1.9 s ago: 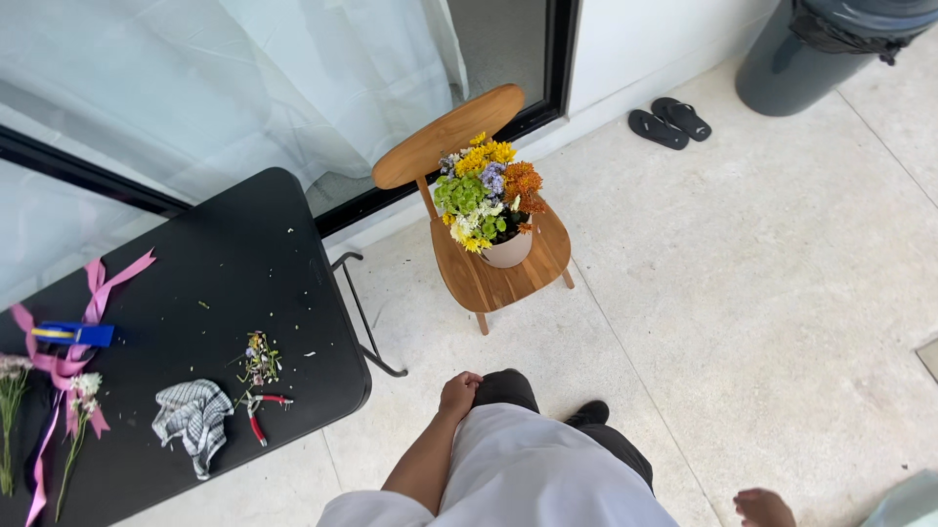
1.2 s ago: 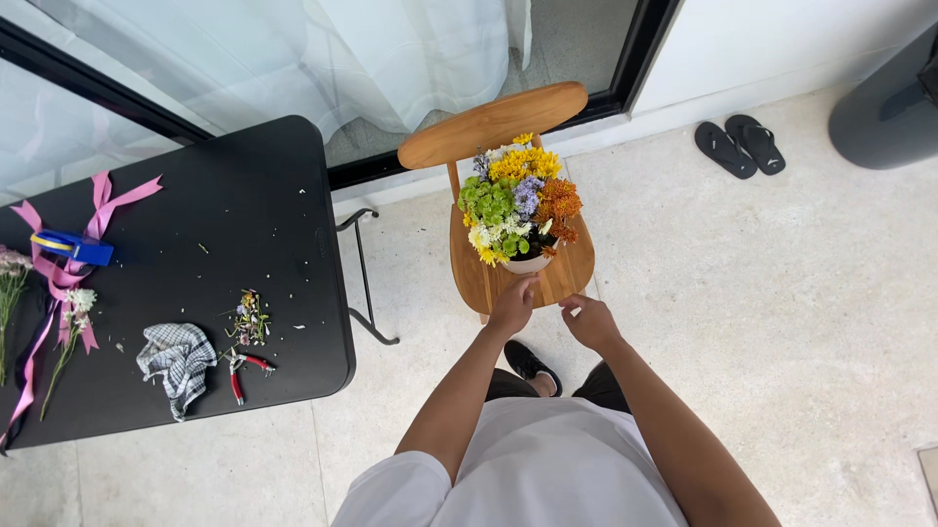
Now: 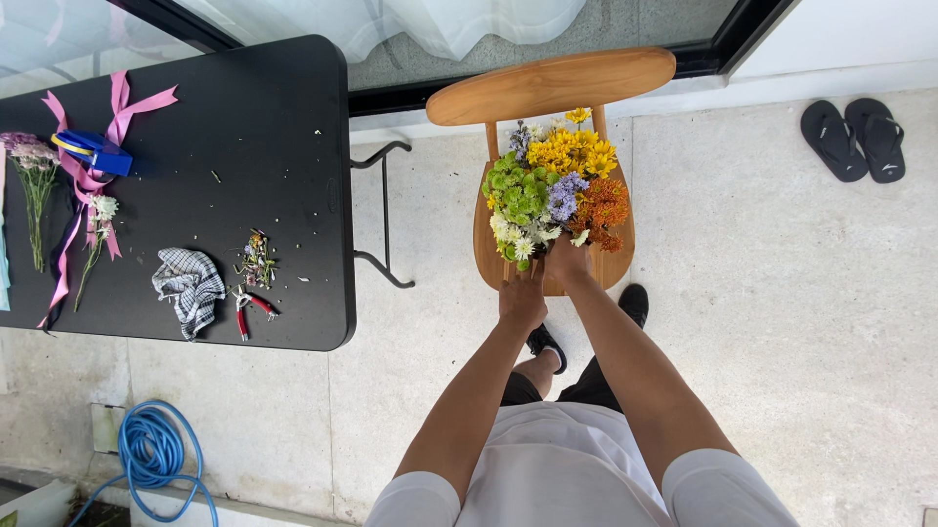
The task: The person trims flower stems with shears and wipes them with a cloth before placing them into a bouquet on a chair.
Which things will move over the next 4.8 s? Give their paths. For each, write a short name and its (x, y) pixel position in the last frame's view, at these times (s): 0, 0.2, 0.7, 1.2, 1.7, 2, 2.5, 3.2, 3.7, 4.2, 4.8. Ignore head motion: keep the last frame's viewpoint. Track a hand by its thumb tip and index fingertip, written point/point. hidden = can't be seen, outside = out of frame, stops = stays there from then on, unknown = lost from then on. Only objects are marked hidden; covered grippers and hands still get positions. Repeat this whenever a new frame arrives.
white chrysanthemum stem: (525, 240) (525, 240) (525, 240) (525, 240) (525, 240) (528, 262) (550, 257) (542, 256) (534, 255) (540, 252) (547, 251)
left hand: (535, 298)/(542, 260) (537, 305)/(543, 263) (548, 303)/(553, 267) (549, 311)/(578, 294) (531, 288)/(527, 278) (540, 278)/(531, 274) (556, 264)/(541, 251) (547, 281)/(539, 254) (537, 282)/(521, 246) (545, 297)/(524, 255) (538, 296)/(511, 253)
right hand: (556, 239)/(567, 240) (571, 232)/(571, 238) (572, 264)/(565, 265) (583, 270)/(574, 277) (581, 270)/(574, 280) (565, 269)/(562, 279) (589, 263)/(578, 265) (576, 266)/(578, 261) (571, 266)/(575, 266) (570, 261)/(572, 256) (577, 258)/(584, 258)

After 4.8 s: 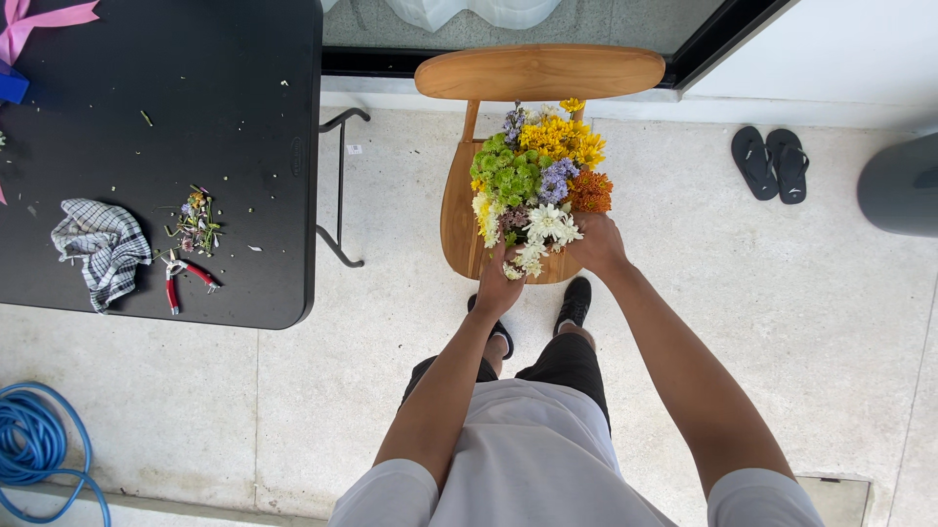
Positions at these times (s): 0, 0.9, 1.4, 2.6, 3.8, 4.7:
white chrysanthemum stem: (550, 225) (582, 266) (590, 260) (609, 269) (614, 228) (626, 205)
left hand: (528, 271)/(503, 226) (528, 277)/(531, 243) (545, 280)/(543, 238) (521, 230)/(519, 236) (527, 229)/(530, 214) (513, 253)/(535, 239)
right hand: (564, 237)/(569, 238) (582, 264)/(592, 267) (588, 260)/(613, 268) (606, 274)/(627, 281) (633, 228)/(636, 243) (639, 211)/(661, 224)

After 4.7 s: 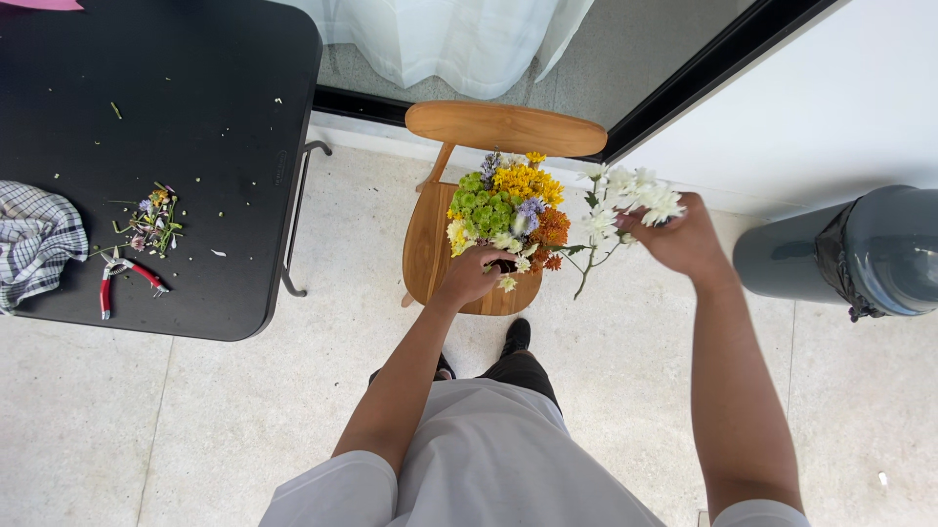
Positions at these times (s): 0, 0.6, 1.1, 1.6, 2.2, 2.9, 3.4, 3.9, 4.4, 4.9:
white chrysanthemum stem: (608, 217) (629, 183) (620, 79) (328, 283) outside outside outside outside outside outside
left hand: (497, 265)/(516, 254) (478, 252)/(471, 236) (570, 238)/(580, 223) (452, 396)/(449, 346) outside outside outside outside outside outside
right hand: (620, 219)/(636, 230) (660, 183)/(661, 185) (658, 55)/(679, 59) (318, 209)/(319, 210) outside outside outside outside outside outside

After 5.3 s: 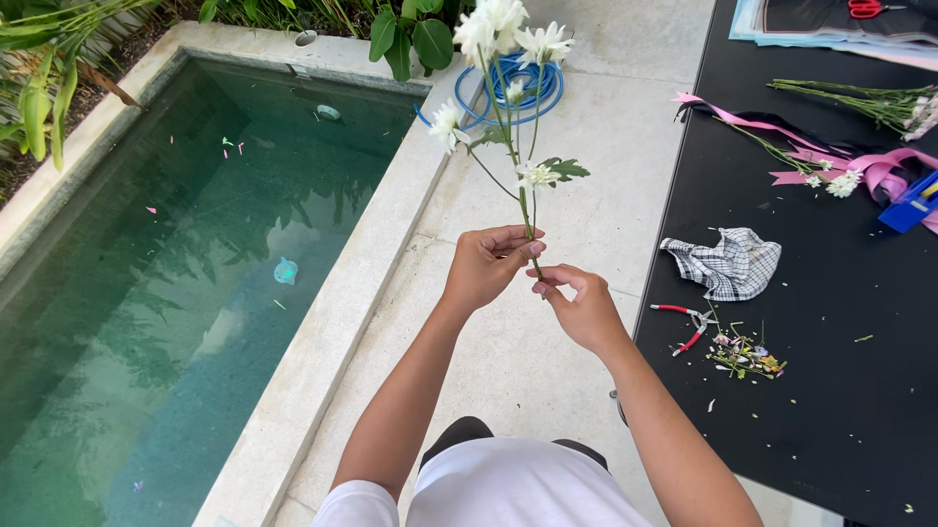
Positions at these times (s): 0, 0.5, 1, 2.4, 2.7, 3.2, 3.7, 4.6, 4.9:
white chrysanthemum stem: (513, 146) (484, 167) (480, 127) (754, 1) outside outside outside outside outside
checkered cloth: (725, 263) (725, 263) (725, 263) (777, 208) (831, 83) (812, 72) (815, 53) (787, 85) (799, 80)
left hand: (539, 247)/(539, 233) (510, 230)/(511, 221) (500, 181)/(508, 181) (752, 62)/(757, 66) (873, 27)/(875, 33) outside (915, 20)/(910, 36) (892, 45)/(883, 64) (905, 49)/(885, 71)
right hand: (536, 287)/(526, 279) (515, 270)/(506, 265) (506, 218)/(501, 219) (786, 211)/(814, 213) (866, 100)/(876, 82) (815, 86)/(869, 53) (855, 38)/(869, 68) (832, 75)/(818, 78) (832, 78)/(829, 79)

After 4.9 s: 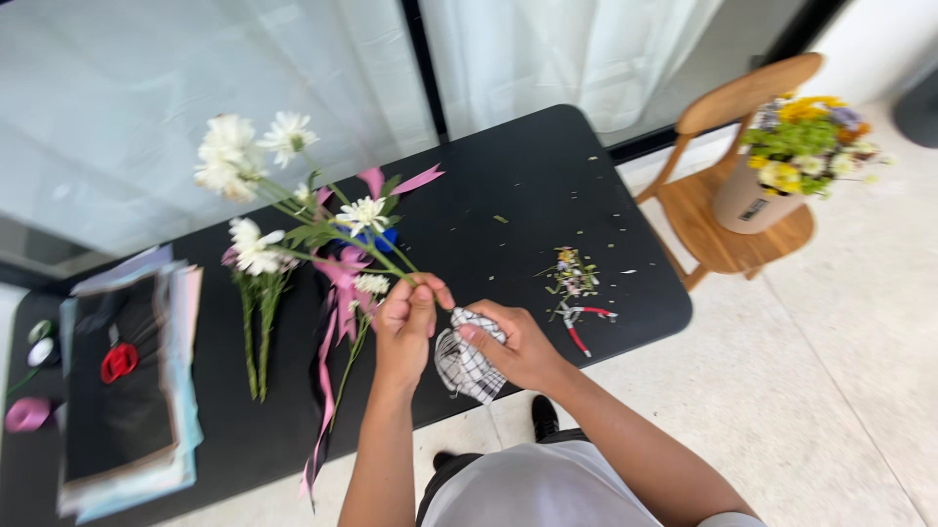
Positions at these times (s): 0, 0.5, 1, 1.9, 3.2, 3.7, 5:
white chrysanthemum stem: (325, 227) (420, 171) (483, 146) (546, 130) (555, 114) (529, 133) (452, 143)
checkered cloth: (471, 356) (518, 350) (559, 358) (577, 359) (577, 348) (588, 356) (583, 381)
left hand: (425, 282)/(443, 287) (485, 255)/(501, 269) (530, 231)/(547, 243) (561, 231)/(590, 199) (576, 236)/(589, 252) (554, 223)/(563, 200) (489, 211)/(499, 196)
right hand: (465, 327)/(460, 329) (521, 323)/(515, 318) (562, 318)/(553, 326) (588, 311)/(575, 327) (578, 304)/(569, 323) (574, 322)/(573, 313) (551, 342)/(541, 338)

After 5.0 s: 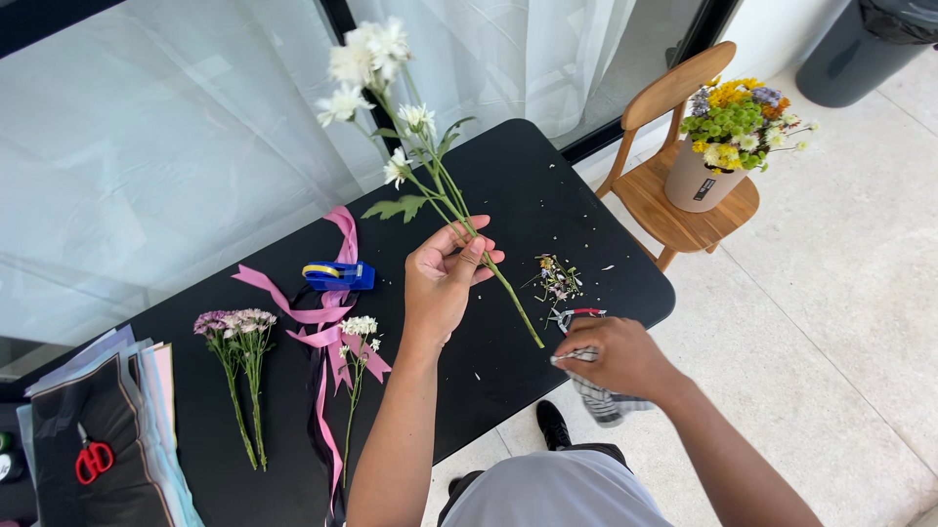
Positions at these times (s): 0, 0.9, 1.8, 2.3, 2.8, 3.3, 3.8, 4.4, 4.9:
white chrysanthemum stem: (435, 179) (419, 176) (468, 165) (449, 180) (464, 189) (543, 184) (566, 181) (568, 164) (457, 163)
checkered cloth: (604, 388) (510, 359) (542, 363) (550, 361) (604, 386) (580, 373) (613, 365) (581, 345) (513, 384)
left hand: (483, 239)/(488, 222) (473, 261)/(476, 241) (509, 263)/(506, 222) (512, 271)/(523, 252) (518, 268)/(529, 252) (564, 277)/(578, 263) (576, 264)/(590, 252) (575, 252)/(592, 241) (499, 222)/(508, 208)
right hand: (561, 354)/(551, 352) (485, 328)/(484, 319) (512, 323)/(518, 305) (527, 310)/(529, 298) (571, 343)/(566, 331) (561, 331)/(564, 327) (597, 334)/(601, 318) (567, 315)/(576, 308) (496, 363)/(493, 352)

